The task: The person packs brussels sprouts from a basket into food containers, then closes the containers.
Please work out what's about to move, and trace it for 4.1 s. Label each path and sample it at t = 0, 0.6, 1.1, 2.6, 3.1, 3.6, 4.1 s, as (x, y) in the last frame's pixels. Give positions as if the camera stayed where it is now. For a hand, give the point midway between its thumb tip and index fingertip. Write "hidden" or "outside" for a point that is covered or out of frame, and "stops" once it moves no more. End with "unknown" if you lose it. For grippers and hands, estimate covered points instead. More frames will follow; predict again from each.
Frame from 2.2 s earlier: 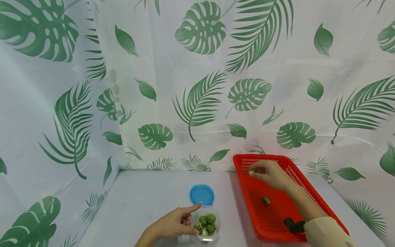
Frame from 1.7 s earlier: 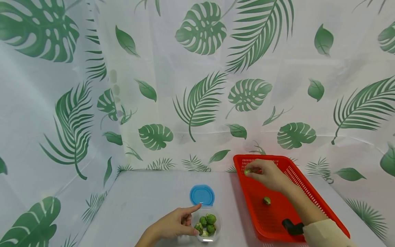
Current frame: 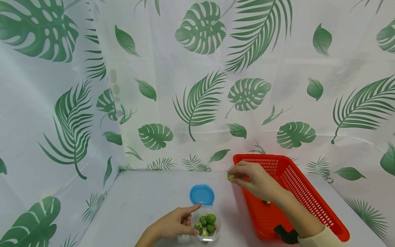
pale green brussels sprout: (231, 177) (225, 181) (220, 186) (213, 201) (209, 204) (207, 206) (207, 207)
right hand: (235, 179) (230, 185) (225, 189) (217, 202) (214, 204) (212, 206) (212, 208)

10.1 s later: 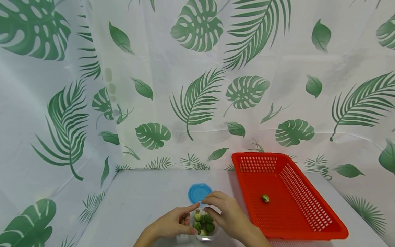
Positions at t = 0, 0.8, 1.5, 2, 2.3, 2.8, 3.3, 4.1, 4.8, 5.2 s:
right hand: (209, 207) (216, 195) (226, 184) (232, 179) (238, 173) (245, 167) (251, 165) (255, 166) (257, 172) (260, 175)

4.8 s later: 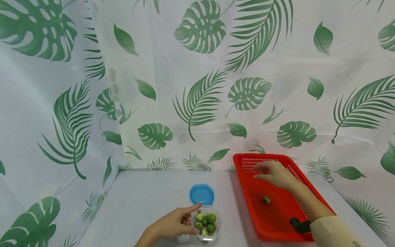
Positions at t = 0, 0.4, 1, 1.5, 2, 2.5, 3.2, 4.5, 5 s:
right hand: (259, 173) (262, 176) (266, 179) (267, 182) (268, 186) (270, 195) (270, 198) (269, 198) (267, 194)

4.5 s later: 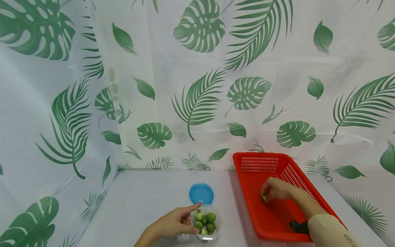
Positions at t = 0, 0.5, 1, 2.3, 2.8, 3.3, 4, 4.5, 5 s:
green brussels sprout: (265, 198) (263, 194) (260, 187) (256, 170) (248, 170) (243, 170) (239, 174) (233, 178) (228, 184)
right hand: (268, 197) (266, 194) (263, 187) (258, 170) (252, 171) (248, 172) (244, 176) (239, 180) (233, 186)

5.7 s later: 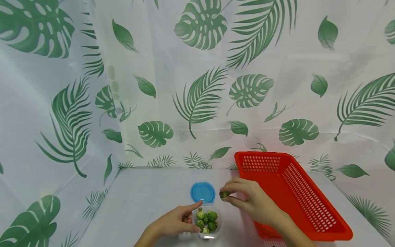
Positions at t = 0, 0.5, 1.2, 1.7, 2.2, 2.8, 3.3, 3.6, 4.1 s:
green brussels sprout: (224, 195) (220, 200) (212, 206) (209, 210) (209, 212) (209, 215) (209, 216) (208, 218) (208, 219)
right hand: (228, 196) (223, 201) (216, 208) (213, 212) (212, 213) (212, 215) (212, 217) stops

